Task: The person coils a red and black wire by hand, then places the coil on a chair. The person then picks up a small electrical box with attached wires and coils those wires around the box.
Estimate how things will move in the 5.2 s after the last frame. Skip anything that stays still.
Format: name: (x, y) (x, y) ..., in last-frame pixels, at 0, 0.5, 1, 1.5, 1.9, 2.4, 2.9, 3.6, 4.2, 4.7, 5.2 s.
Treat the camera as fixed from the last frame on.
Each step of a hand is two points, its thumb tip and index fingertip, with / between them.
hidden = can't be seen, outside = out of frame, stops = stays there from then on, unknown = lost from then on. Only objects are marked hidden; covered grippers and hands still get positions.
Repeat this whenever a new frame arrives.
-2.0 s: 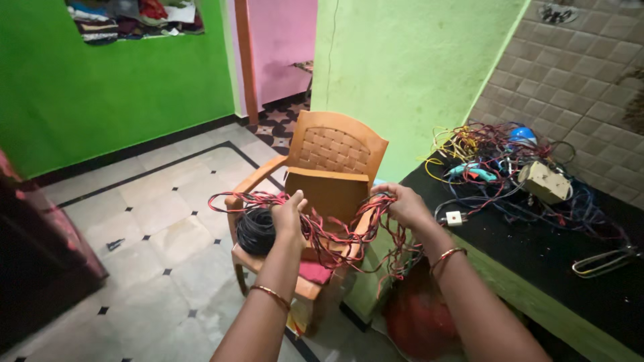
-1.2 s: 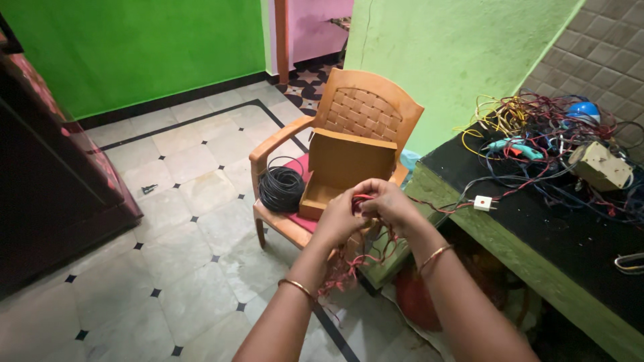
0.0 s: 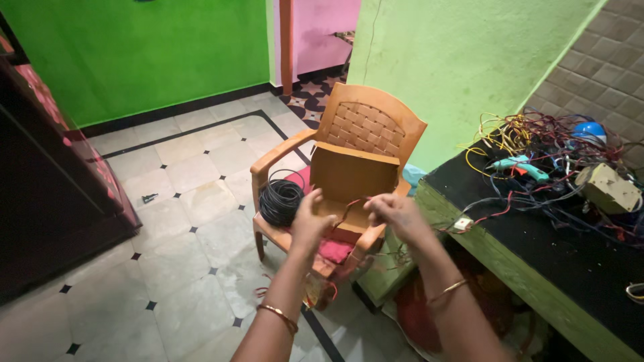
red and black twisted wire: (347, 208) (333, 184) (334, 193) (344, 190) (361, 195) (339, 155) (314, 185) (333, 191) (310, 131) (311, 165) (338, 167)
left hand: (331, 218)/(321, 193) (273, 162)/(286, 166) (338, 211)/(294, 169) (313, 183)/(322, 186) (334, 200)/(315, 168) (289, 139)/(295, 144) (310, 188)/(313, 186) (334, 203)/(330, 175) (260, 140)/(261, 134) (257, 144)/(273, 138) (338, 170)/(341, 167)
right hand: (373, 199)/(366, 208) (384, 220)/(383, 222) (352, 212)/(346, 226) (390, 213)/(382, 218) (388, 205)/(383, 205) (392, 179)/(388, 179) (319, 183)/(320, 188) (336, 189)/(337, 186) (369, 167)/(363, 176) (353, 190)/(350, 196) (339, 163)/(343, 174)

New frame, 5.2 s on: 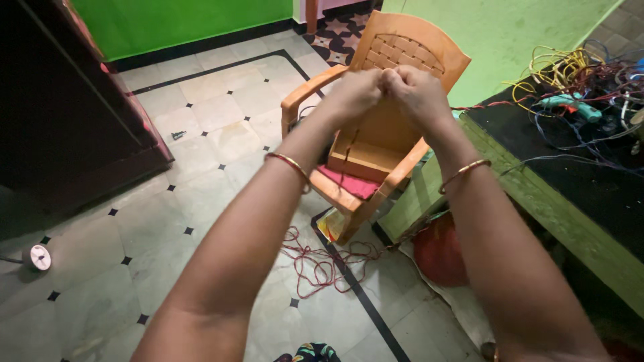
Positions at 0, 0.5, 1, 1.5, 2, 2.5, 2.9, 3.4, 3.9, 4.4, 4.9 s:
red and black twisted wire: (384, 82) (377, 81) (386, 71) (392, 75) (345, 96) (382, 97) (391, 102) (448, 62) (369, 75) (375, 95) (356, 99)
left hand: (383, 87)/(385, 85) (305, 69)/(313, 76) (344, 60)/(358, 68) (375, 97)/(353, 48) (222, 20)/(242, 23) (401, 110)/(365, 51) (342, 73)/(340, 92) (376, 102)/(364, 54) (295, 43)/(305, 38) (375, 103)/(367, 80) (289, 64)/(296, 69)
right hand: (389, 74)/(389, 89) (461, 107)/(455, 113) (421, 105)/(424, 98) (411, 80)/(403, 87) (423, 144)/(418, 156) (391, 93)/(380, 110) (447, 133)/(442, 133) (475, 58)/(466, 69) (432, 131)/(429, 129) (382, 78)/(375, 96) (417, 143)/(413, 153)

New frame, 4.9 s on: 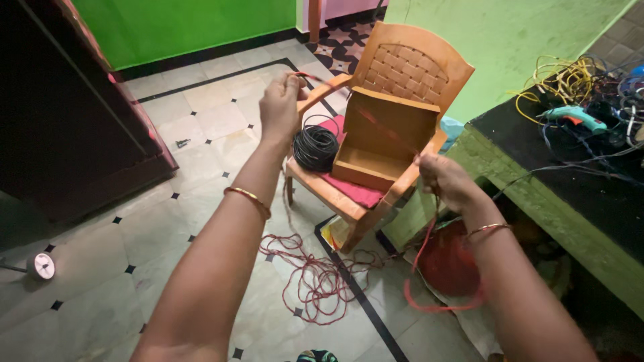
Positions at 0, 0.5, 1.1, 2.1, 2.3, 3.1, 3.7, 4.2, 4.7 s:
red and black twisted wire: (362, 113) (390, 130) (344, 140) (351, 133) (287, 113) (348, 160) (288, 183) (338, 187) (258, 117)
left hand: (296, 78)/(303, 83) (393, 116)/(389, 108) (310, 142)/(314, 154) (308, 127)/(319, 126) (244, 105)/(257, 100) (346, 135)/(357, 151) (258, 115)/(270, 120) (320, 155)/(334, 178) unknown
right hand: (422, 156)/(419, 166) (417, 87)/(406, 87) (398, 155)/(393, 160) (394, 150)/(387, 157) (393, 172)/(387, 179) (356, 130)/(351, 132) (344, 208)/(346, 213) (335, 155)/(331, 156) (369, 171)/(365, 173)

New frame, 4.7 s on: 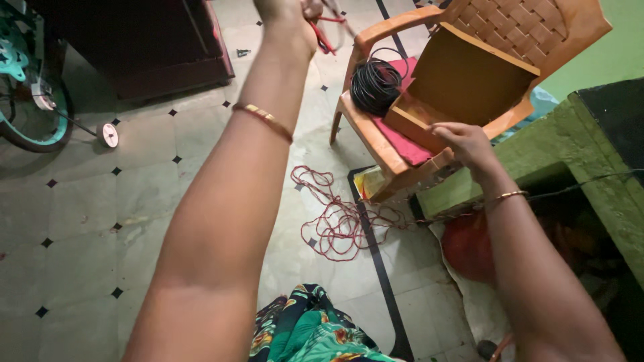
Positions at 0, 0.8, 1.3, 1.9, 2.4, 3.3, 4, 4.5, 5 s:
red and black twisted wire: (327, 30) (398, 101) (332, 72) (393, 104) (334, 24) (402, 80) (362, 85) (398, 73) (315, 22)
right hand: (433, 128)/(427, 129) (437, 73)/(422, 79) (404, 158)/(404, 159) (428, 59)/(420, 60) (417, 136)/(411, 141) (440, 66)/(425, 65) (379, 86)/(382, 88) (441, 24)/(436, 28) (432, 138)/(422, 141)

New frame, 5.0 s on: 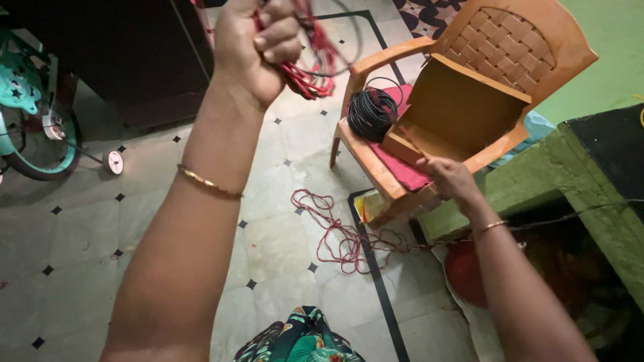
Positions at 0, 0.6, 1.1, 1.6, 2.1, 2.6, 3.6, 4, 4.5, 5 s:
red and black twisted wire: (307, 55) (375, 110) (366, 81) (329, 87) (385, 127) (310, 65) (349, 65) (309, 90) (378, 132) (314, 104)
left hand: outside/(257, 6) (359, 51)/(389, 98) (350, 13)/(365, 34) (314, 29)/(333, 56) (403, 82)/(402, 112) outside/(281, 9) outside/(331, 16) (313, 42)/(331, 61) (405, 96)/(400, 115) (267, 42)/(294, 61)
right hand: (426, 160)/(417, 164) (417, 38)/(414, 39) (437, 122)/(426, 122) (374, 148)/(371, 147) (424, 82)/(414, 91) (412, 181)/(405, 187) (421, 143)/(410, 147) (378, 144)/(377, 140) (405, 78)/(400, 83) (395, 191)/(395, 191)

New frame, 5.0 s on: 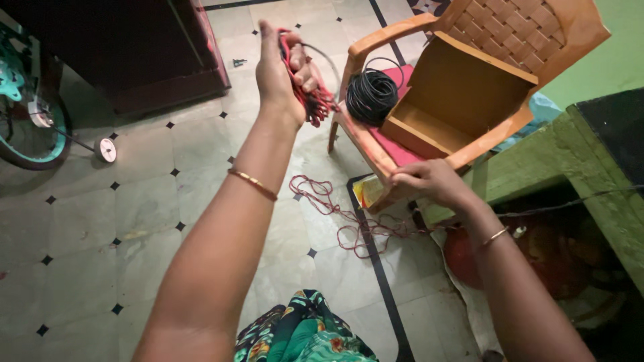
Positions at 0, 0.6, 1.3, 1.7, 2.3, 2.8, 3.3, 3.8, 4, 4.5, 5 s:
red and black twisted wire: (310, 88) (373, 117) (315, 65) (352, 114) (379, 159) (316, 89) (378, 158) (353, 136) (322, 122) (352, 149) (384, 160)
left hand: (258, 20)/(288, 41) (373, 52)/(372, 109) outside/(294, 12) (339, 52)/(365, 89) (403, 141)/(380, 149) (290, 28)/(310, 45) (367, 71)/(388, 133) (360, 98)/(374, 110) (298, 74)/(317, 74) (359, 98)/(365, 130) (415, 149)/(403, 153)
right hand: (396, 179)/(395, 179) (381, 90)/(392, 72) (415, 161)/(408, 164) (366, 139)/(368, 132) (421, 112)/(418, 89) (398, 187)/(394, 180) (382, 119)/(398, 101) (416, 116)/(410, 126) (419, 168)/(413, 173) (371, 186)/(378, 172) (394, 139)/(404, 104)

